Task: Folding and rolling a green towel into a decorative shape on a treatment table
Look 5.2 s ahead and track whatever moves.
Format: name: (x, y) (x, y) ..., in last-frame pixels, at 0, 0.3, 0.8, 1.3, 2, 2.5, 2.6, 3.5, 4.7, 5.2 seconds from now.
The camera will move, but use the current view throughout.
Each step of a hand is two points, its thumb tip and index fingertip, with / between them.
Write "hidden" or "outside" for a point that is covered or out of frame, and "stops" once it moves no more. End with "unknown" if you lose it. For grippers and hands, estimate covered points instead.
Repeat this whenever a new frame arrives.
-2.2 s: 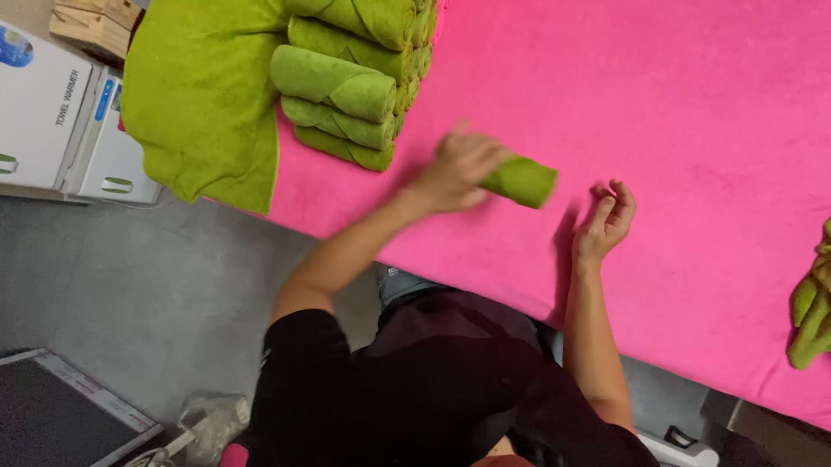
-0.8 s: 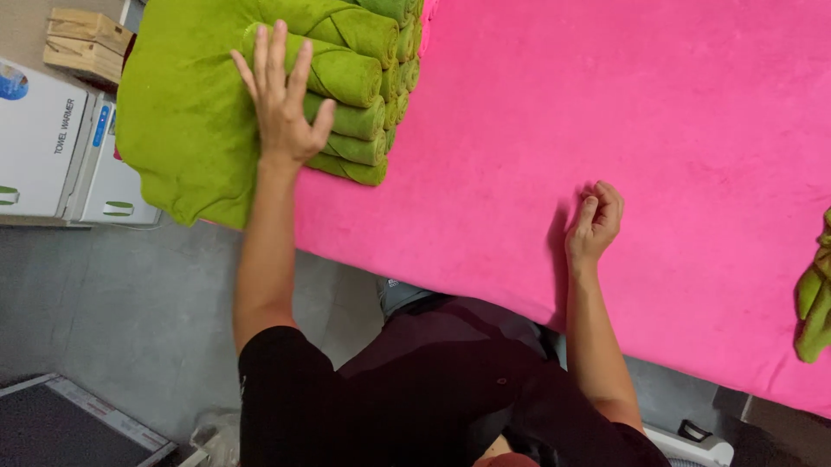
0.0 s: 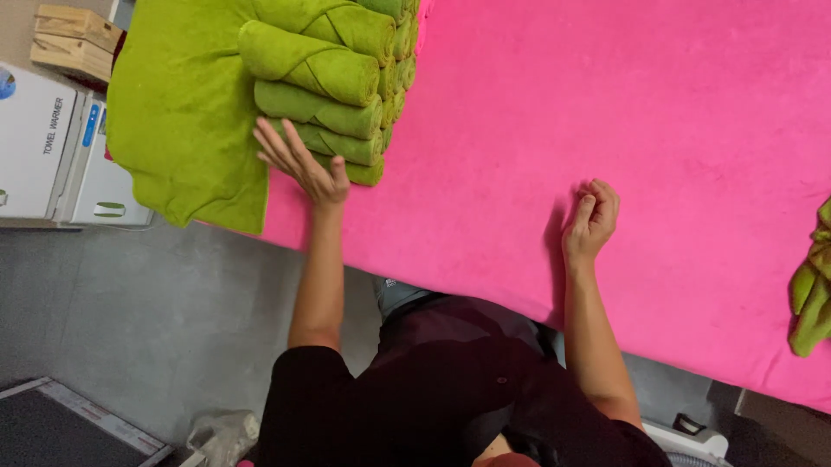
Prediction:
green hand towel: hidden hidden hidden outside (594, 269) (600, 258) (597, 252) (574, 202) (564, 244) (623, 96)
left hand: (347, 161)/(284, 118) (363, 158)/(303, 120) (374, 174)/(312, 144) (482, 222)/(481, 216) (533, 259)/(554, 242) (551, 226)/(551, 247) (544, 219)/(531, 247) (496, 172)/(489, 160) (437, 321)/(478, 331) (463, 198)/(512, 178)
right hand: (589, 193)/(589, 183) (592, 194)/(589, 182) (640, 228)/(636, 226) outside (573, 242)/(590, 221) (563, 247)/(573, 253) (578, 245)/(582, 251) unknown

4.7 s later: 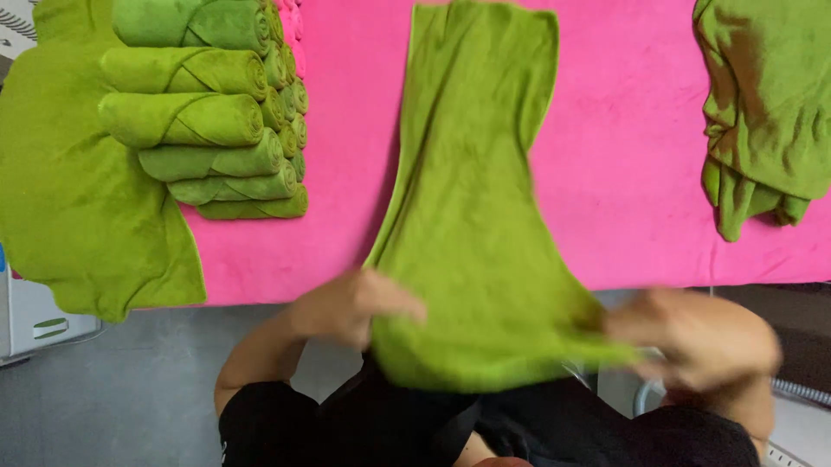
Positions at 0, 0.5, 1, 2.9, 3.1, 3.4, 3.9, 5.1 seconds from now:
green hand towel: (474, 208) (488, 63) hidden hidden outside (477, 59) (471, 98) (475, 105)
left hand: (385, 320)/(425, 316) (381, 196)/(419, 163) (384, 80)/(415, 64) unknown

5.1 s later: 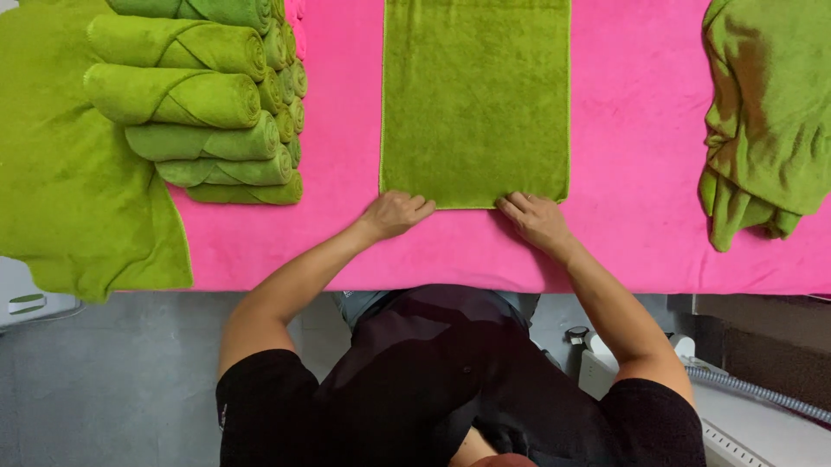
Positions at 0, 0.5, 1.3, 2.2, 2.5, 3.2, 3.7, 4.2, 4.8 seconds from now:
left hand: (421, 207)/(430, 206) (474, 174)/(467, 143) (462, 31)/outside outside outside (435, 60)/(406, 23) (416, 181)/(404, 139) (382, 217)/(393, 213) (386, 214)/(389, 213)
right hand: (506, 208)/(501, 203) (476, 160)/(481, 135) (522, 26)/outside outside outside (511, 17)/outside (505, 69)/(543, 42) (432, 227)/(432, 218) (427, 210)/(434, 210)

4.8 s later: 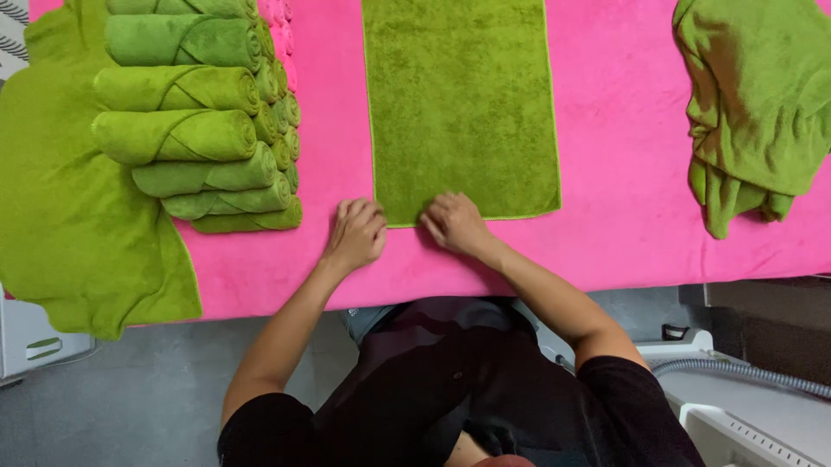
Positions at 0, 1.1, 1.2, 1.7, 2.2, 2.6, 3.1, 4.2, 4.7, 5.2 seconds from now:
green hand towel: (462, 109) (465, 115) (464, 115) (469, 100) (466, 52) (463, 49) (457, 42) (454, 50) stops
left hand: (383, 224)/(386, 223) (392, 228)/(391, 234) (392, 221)/(395, 226) (394, 221)/(387, 213) (381, 212)/(379, 205) (380, 212)/(379, 208) (380, 212)/(377, 203) (426, 74)/(398, 39) stops
right hand: (422, 217)/(430, 216) (554, 218)/(558, 203) (557, 216)/(556, 200) (549, 157)/(550, 155) (400, 29)/(399, 28) (372, 34)/(371, 34) (368, 37)/(364, 29) (541, 20)/(536, 12) (433, 94)/(454, 58) (483, 39)/(500, 9)

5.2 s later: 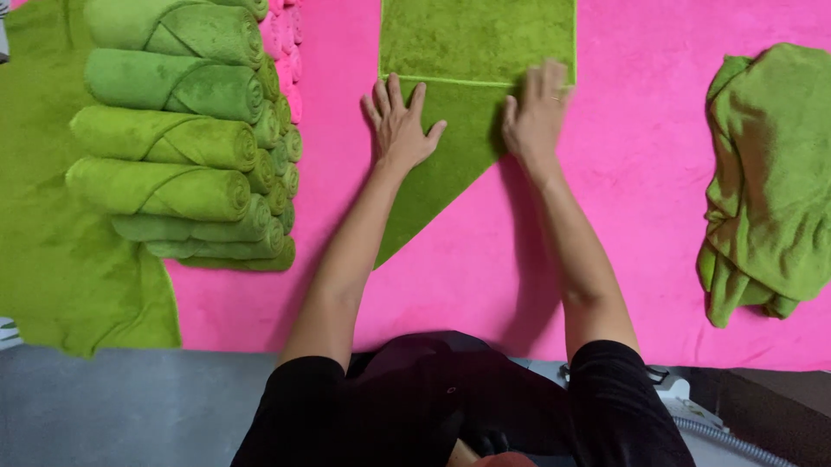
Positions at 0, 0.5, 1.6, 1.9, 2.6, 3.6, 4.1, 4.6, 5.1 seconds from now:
green hand towel: (470, 93) (470, 93) (470, 93) (470, 93) (458, 85) (463, 91) (465, 178) stops
left hand: (442, 122)/(420, 81) (426, 257)/(398, 214) (410, 289)/(378, 250) (407, 282)/(378, 247) (381, 213)/(365, 221) (363, 218)/(360, 224) (334, 295)/(324, 298) (370, 193)/(364, 183) (370, 175)/(367, 178)
right hand: (504, 96)/(527, 67) (372, 130)/(366, 88) (486, 149)/(510, 113) (547, 96)/(562, 76) (546, 74)/(561, 79) (562, 87)/(567, 97) (548, 230)/(550, 240) (540, 230)/(544, 238) (538, 229)/(541, 251)

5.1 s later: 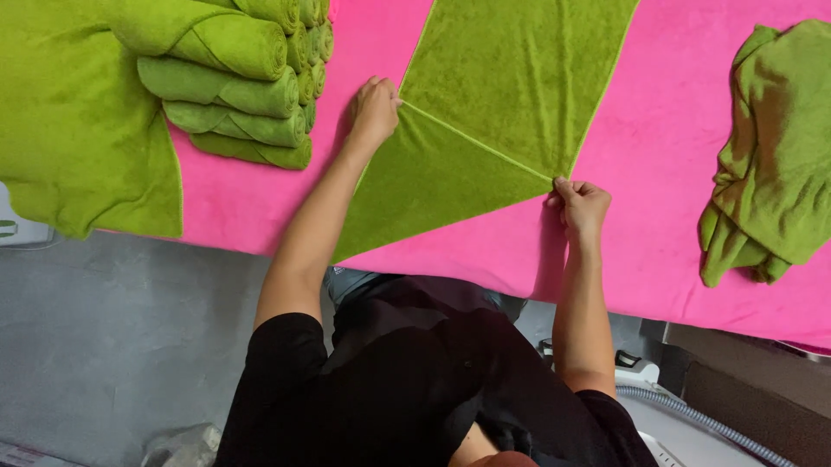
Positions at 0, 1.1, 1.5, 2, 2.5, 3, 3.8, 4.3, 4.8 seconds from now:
green hand towel: (493, 117) (489, 105) (491, 110) (508, 97) (508, 97) (498, 105) (488, 98) (447, 65) (447, 70)
left hand: (398, 102)/(394, 103) (532, 195)/(527, 201) (546, 191)/(549, 197) (514, 181)/(503, 157) (458, 136)/(417, 90) (544, 203)/(546, 202) (533, 184)/(544, 184) (390, 121)/(384, 120) (389, 128)/(387, 127)
right hand: (557, 176)/(558, 196) (639, 15)/(637, 15) outside/(643, 0) (576, 24)/(588, 12) outside (634, 8)/outside outside outside unknown

